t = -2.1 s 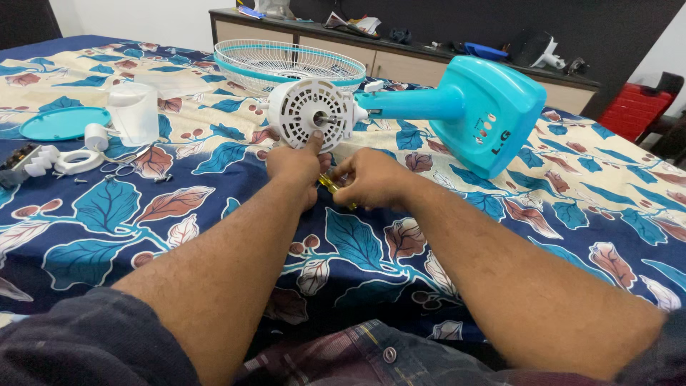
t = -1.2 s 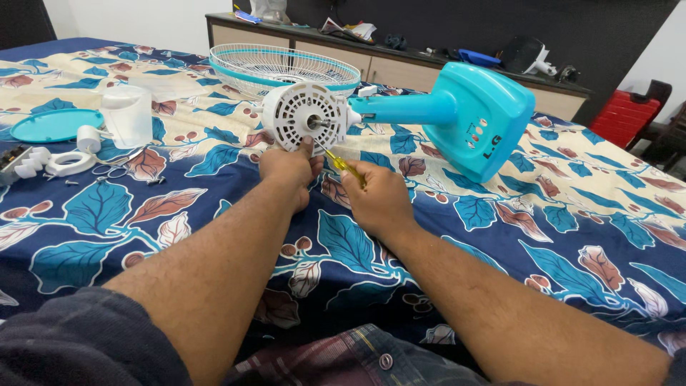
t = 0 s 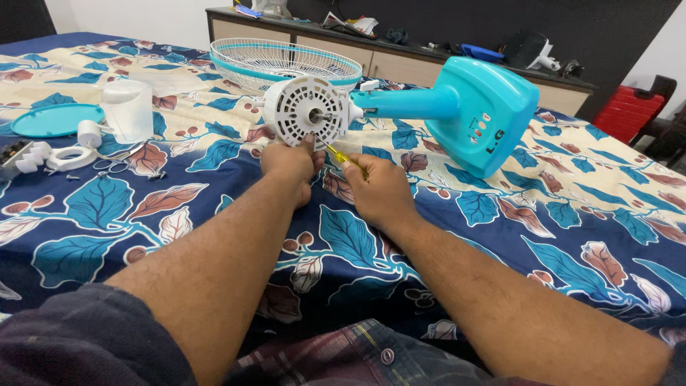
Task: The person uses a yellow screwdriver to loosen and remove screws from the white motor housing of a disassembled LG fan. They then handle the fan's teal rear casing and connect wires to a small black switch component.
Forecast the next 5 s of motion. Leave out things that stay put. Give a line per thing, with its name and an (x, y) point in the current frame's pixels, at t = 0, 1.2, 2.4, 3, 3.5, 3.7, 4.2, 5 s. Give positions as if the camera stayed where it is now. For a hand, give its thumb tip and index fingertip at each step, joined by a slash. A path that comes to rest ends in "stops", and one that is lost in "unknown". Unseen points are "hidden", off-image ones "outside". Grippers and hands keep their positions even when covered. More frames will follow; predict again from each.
yellow screwdriver: (341, 158) (327, 145) (333, 152) (333, 152) (335, 155) (340, 163) (342, 157) (333, 141)
left hand: (312, 137)/(312, 136) (307, 140)/(310, 143) (306, 148)/(309, 143) (305, 149)/(305, 148) (304, 152)/(305, 149) (305, 146)/(310, 142) stops
right hand: (347, 165)/(346, 159) (338, 152)/(343, 168) (334, 141)/(327, 148) (326, 140)/(322, 152) (331, 143)/(325, 158) (329, 146)/(327, 154) (328, 146)/(326, 152) (333, 152)/(344, 144)

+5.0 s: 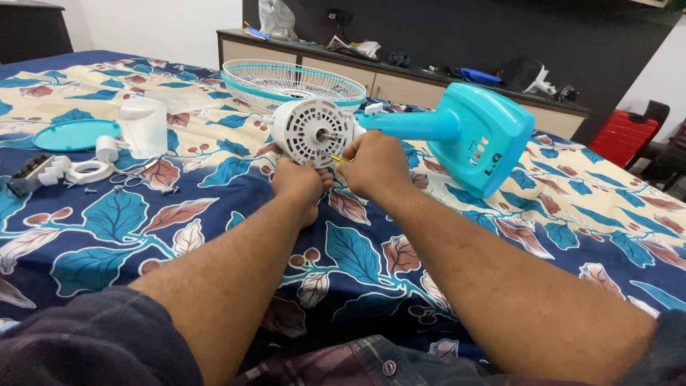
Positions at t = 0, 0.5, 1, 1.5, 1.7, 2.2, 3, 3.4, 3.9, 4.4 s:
yellow screwdriver: (339, 159) (342, 170) (332, 162) (336, 161) (336, 166) (338, 159) (337, 160) (345, 172) (345, 167) (341, 157)
right hand: (338, 170)/(348, 162) (340, 157)/(335, 165) (336, 160)/(332, 171) (344, 171)/(341, 162) (341, 160)/(333, 171) (342, 166)/(346, 157) (336, 161)/(348, 164) (333, 154)/(340, 171) (343, 154)/(340, 163) (343, 159)/(349, 161)

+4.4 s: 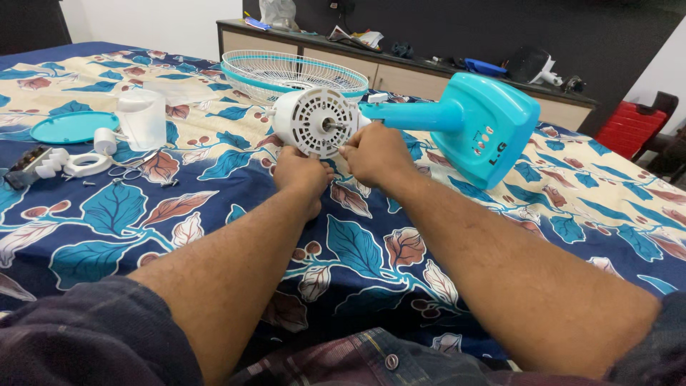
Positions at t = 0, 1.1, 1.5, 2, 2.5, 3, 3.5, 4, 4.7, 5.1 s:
yellow screwdriver: (342, 150) (351, 164) (336, 156) (338, 153) (347, 157) (338, 152) (348, 166) (349, 164) (399, 182) (466, 152)
left hand: (317, 153)/(314, 151) (313, 154)/(315, 150) (311, 158)/(313, 152) (311, 156)/(313, 152) (311, 155)/(315, 152) (312, 154)/(313, 151) (311, 158)/(312, 151) (312, 159)/(313, 149) (312, 167)/(320, 166) (303, 156)/(297, 172)
right hand: (344, 151)/(350, 154) (336, 150)/(339, 158) (343, 154)/(340, 164) (341, 162)/(345, 161) (352, 149)/(345, 155) (345, 160)/(350, 161) (338, 150)/(337, 159) (343, 152)/(334, 160) (392, 188)/(399, 182) (446, 147)/(468, 147)

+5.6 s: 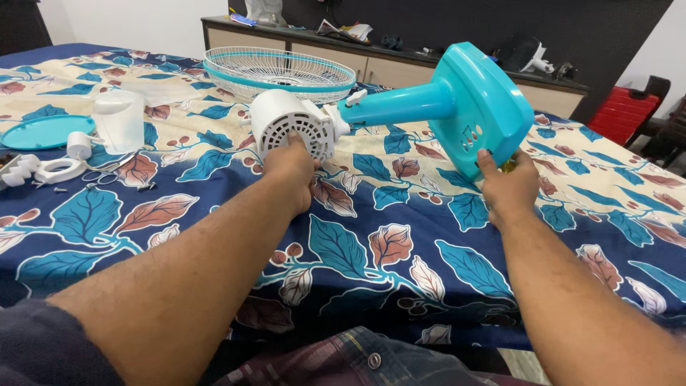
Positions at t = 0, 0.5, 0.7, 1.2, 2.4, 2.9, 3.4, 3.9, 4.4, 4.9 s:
yellow screwdriver: (508, 165) (535, 153) (537, 156) (540, 153) (525, 161) (526, 155) (529, 141) (416, 193) (414, 206) (289, 208)
teal LG fan body with white motor: (401, 104) (414, 105) (416, 107) (414, 111) (413, 105) (411, 110) (405, 115) (397, 134) stops
left hand: (293, 135)/(306, 155) (299, 129)/(296, 148) (303, 128)/(303, 146) (287, 131)/(291, 151) (258, 95)/(254, 111) (255, 107)/(258, 117) (249, 98)/(255, 114) (250, 181)/(232, 170) (231, 225)/(209, 190) (277, 223)/(268, 216)
right hand: (478, 151)/(506, 147) (501, 142)/(535, 145) (502, 143)/(536, 147) (505, 147)/(552, 144) (494, 138)/(515, 151) (491, 136)/(517, 150) (492, 142)/(538, 132) (396, 213)/(417, 194) (398, 223)/(412, 207) (300, 220)/(294, 201)

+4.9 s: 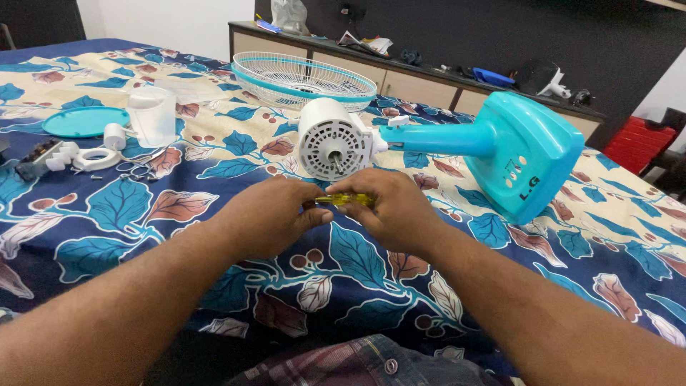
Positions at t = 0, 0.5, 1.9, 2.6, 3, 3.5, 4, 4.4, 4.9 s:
yellow screwdriver: (338, 199) (181, 124) (199, 143) stops
teal LG fan body with white motor: (439, 138) (439, 138) (439, 138) (439, 138) (452, 145) (452, 142) stops
left hand: (325, 213)/(315, 206) (164, 137)/(159, 139) (191, 160)/(180, 156) (318, 154)/(313, 151) (323, 158)/(315, 152) (325, 158)/(320, 151) (336, 153)/(330, 147) (340, 147)/(332, 147) (341, 151)/(328, 151)
right hand: (345, 212)/(341, 194) (362, 204)/(374, 197) (360, 202)/(371, 199) (366, 180)/(370, 189) (341, 169)/(340, 184) (338, 190)/(345, 157) stops

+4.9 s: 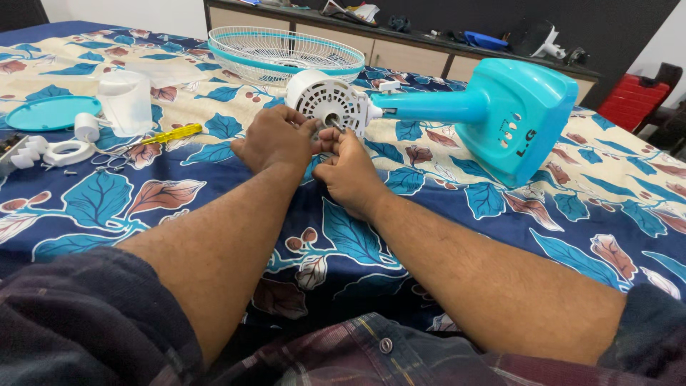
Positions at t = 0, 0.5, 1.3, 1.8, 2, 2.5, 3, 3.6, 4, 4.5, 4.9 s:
yellow screwdriver: (167, 136) (167, 136) (167, 136) (167, 136) (167, 136) (167, 136) (196, 120) (239, 96) (320, 134) (348, 109) (349, 99)
left hand: (315, 127)/(301, 129) (318, 127)/(284, 109) (319, 127)/(287, 112) (317, 128)/(286, 119) (318, 132)/(287, 119) (310, 142)/(284, 120) (184, 144)/(181, 139) (224, 101)/(243, 93) (301, 128)/(324, 123) (303, 89)/(281, 49) (254, 97)/(316, 140)
right hand: (315, 170)/(319, 136) (315, 168)/(321, 142) (308, 158)/(322, 147) (307, 156)/(322, 151) (309, 155)/(320, 154) (314, 156)/(325, 145) (325, 155)/(340, 134) (332, 133)/(343, 132) (339, 106)/(314, 141) (341, 103)/(322, 119) (338, 104)/(320, 118)

